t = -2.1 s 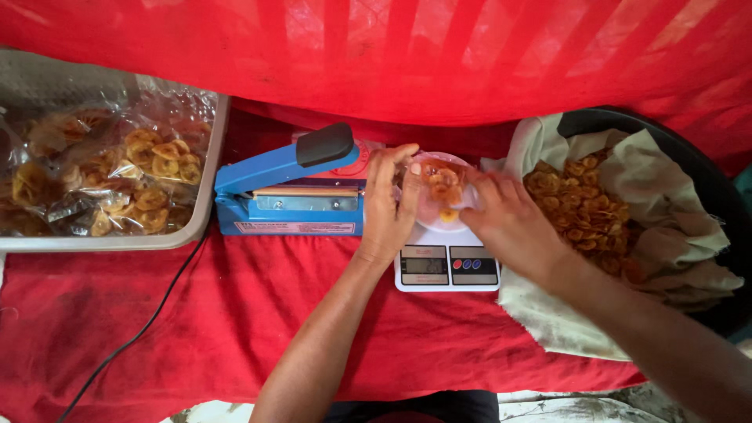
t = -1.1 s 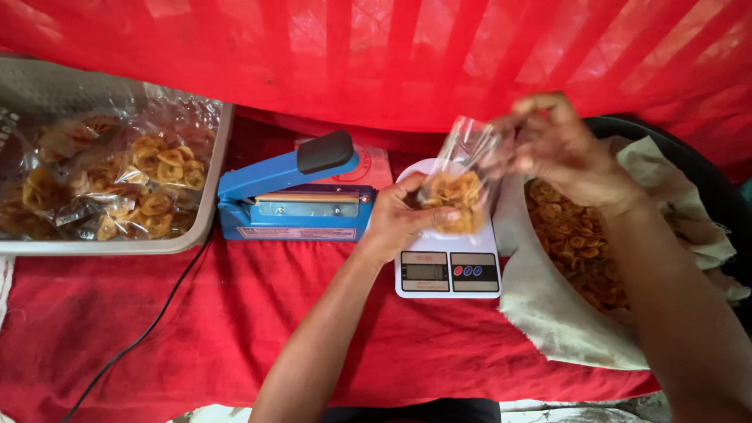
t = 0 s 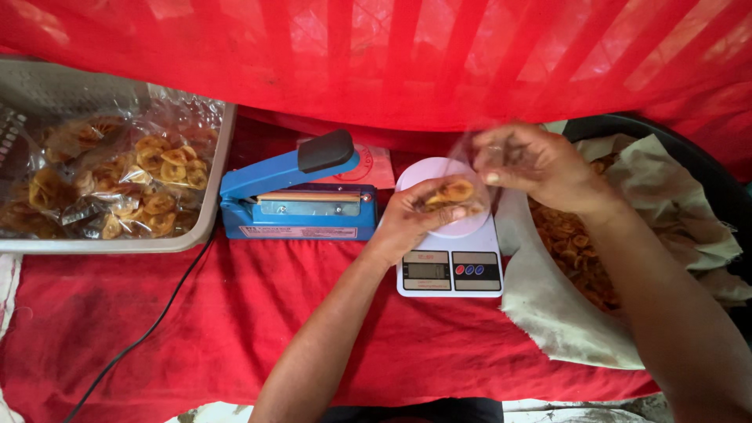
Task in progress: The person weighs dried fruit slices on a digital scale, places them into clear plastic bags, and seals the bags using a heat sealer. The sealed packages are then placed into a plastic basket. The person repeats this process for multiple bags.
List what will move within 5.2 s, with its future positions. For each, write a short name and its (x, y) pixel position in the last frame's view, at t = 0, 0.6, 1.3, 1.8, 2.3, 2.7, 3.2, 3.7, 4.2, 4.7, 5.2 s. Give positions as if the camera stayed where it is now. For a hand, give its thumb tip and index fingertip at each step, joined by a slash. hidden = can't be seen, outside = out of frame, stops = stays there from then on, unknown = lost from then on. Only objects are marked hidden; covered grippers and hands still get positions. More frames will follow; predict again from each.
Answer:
clear plastic bag of dried fruit slices: (462, 180) (464, 171) (463, 198) (464, 193) (460, 173) (461, 174) (454, 182) (461, 178) (452, 171) (449, 174) (440, 170)
left hand: (457, 214)/(461, 182) (445, 187)/(456, 172) (444, 189)/(441, 176) (427, 177)/(414, 164) (464, 203)/(456, 169) (457, 200)/(451, 171) (427, 176)/(432, 171) (457, 193)/(428, 169) (438, 184)/(445, 169) (435, 181)/(446, 176) (423, 180)/(432, 167)
right hand: (489, 175)/(477, 149) (523, 148)/(534, 86) (511, 173)/(507, 168) (505, 139)/(504, 109) (506, 150)/(491, 146) (503, 144)/(491, 140) (495, 146)/(486, 136) (489, 138)/(492, 136) (488, 151)/(472, 149) (478, 155)/(476, 158) (468, 192)/(466, 150)

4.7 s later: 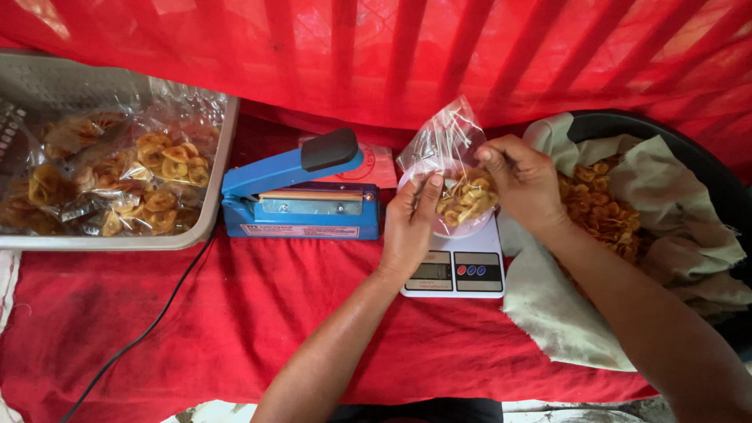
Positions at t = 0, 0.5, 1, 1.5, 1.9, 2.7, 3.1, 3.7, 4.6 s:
clear plastic bag of dried fruit slices: (452, 174) (444, 170) (448, 172) (451, 182) (447, 176) (457, 185) (437, 189) (319, 193) (313, 204)
left hand: (438, 180)/(449, 175) (427, 180)/(436, 166) (435, 181)/(392, 143) (427, 177)/(405, 145) (423, 178)/(389, 143) (444, 203)/(448, 173) (410, 211)/(402, 183) (331, 229)/(288, 210) (332, 230)/(303, 211)
right hand: (483, 155)/(480, 157) (471, 192)/(470, 149) (482, 187)/(475, 140) (488, 175)/(485, 180) (488, 192)/(479, 148) (491, 165)/(478, 139) (447, 169)/(449, 136) (300, 151)/(289, 136) (312, 188)/(272, 154)

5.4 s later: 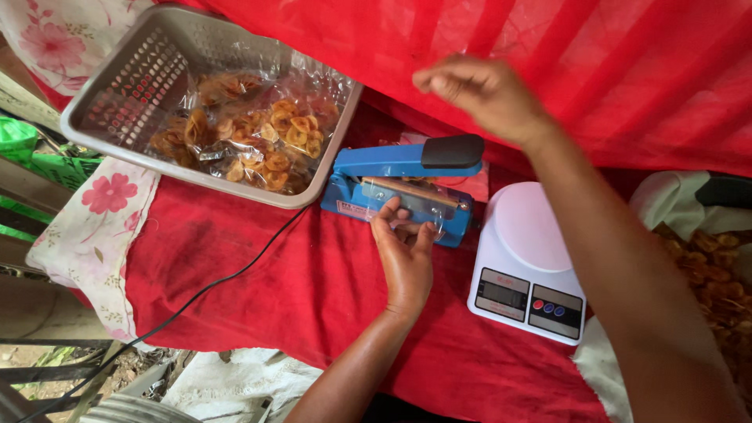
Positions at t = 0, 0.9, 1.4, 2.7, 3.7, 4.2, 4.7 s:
left hand: (429, 226)/(399, 202) (427, 223)/(399, 201) (428, 223)/(399, 201) (428, 216)/(423, 206) (423, 217)/(415, 203) stops
right hand: (433, 84)/(417, 78) (404, 169)/(380, 154) (414, 185)/(392, 170) stops

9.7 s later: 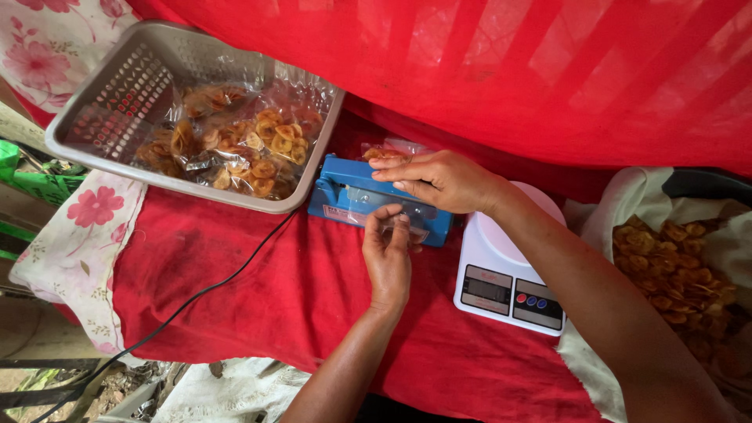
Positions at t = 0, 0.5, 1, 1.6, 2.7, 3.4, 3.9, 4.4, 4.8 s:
clear plastic bag of dried fruit slices: (390, 197) (390, 198) (391, 198) (397, 196) (441, 177) (519, 136) (538, 177) (534, 189) (519, 192)
blue heat sealer lever with black grip: (385, 175) (384, 175) (386, 175) (389, 158) stops
left hand: (401, 217)/(400, 209) (401, 217)/(400, 208) (403, 217)/(401, 209) (403, 219)/(399, 210) (428, 220)/(416, 202) (518, 173)/(506, 146) (519, 184)/(523, 165) (518, 190)/(518, 167) (502, 176)/(508, 169)
right hand: (397, 189)/(378, 180) (398, 189)/(377, 179) (398, 188)/(379, 180) (436, 114)/(414, 115) (463, 144)/(458, 130) (544, 178)/(547, 145) (547, 193)/(551, 169) (538, 195)/(541, 179) (526, 201)/(527, 186)

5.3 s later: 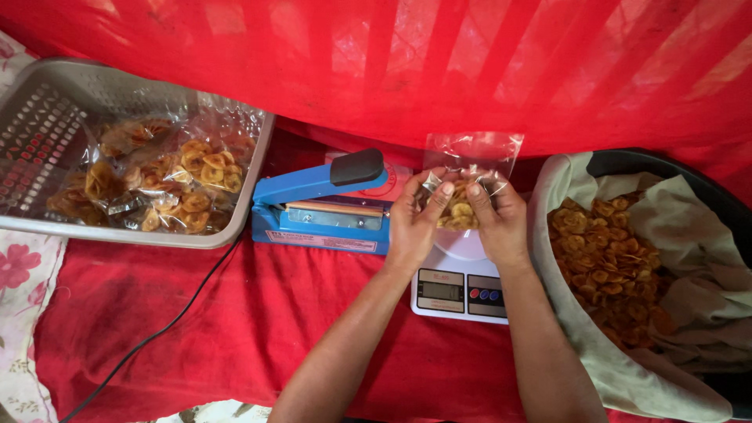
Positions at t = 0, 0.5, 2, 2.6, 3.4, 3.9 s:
clear plastic bag of dried fruit slices: (465, 188) (459, 184) (457, 187) (444, 178) (398, 207) (339, 205)
left hand: (447, 189)/(442, 173) (448, 189)/(449, 180) (436, 183)/(438, 183) (424, 186)/(420, 184) (375, 237)/(346, 216) (345, 239)/(347, 230)
right hand: (473, 187)/(468, 176) (469, 190)/(464, 181) (494, 176)/(490, 179) (477, 187)/(475, 167) (418, 180)/(409, 170) (328, 154)/(320, 156)

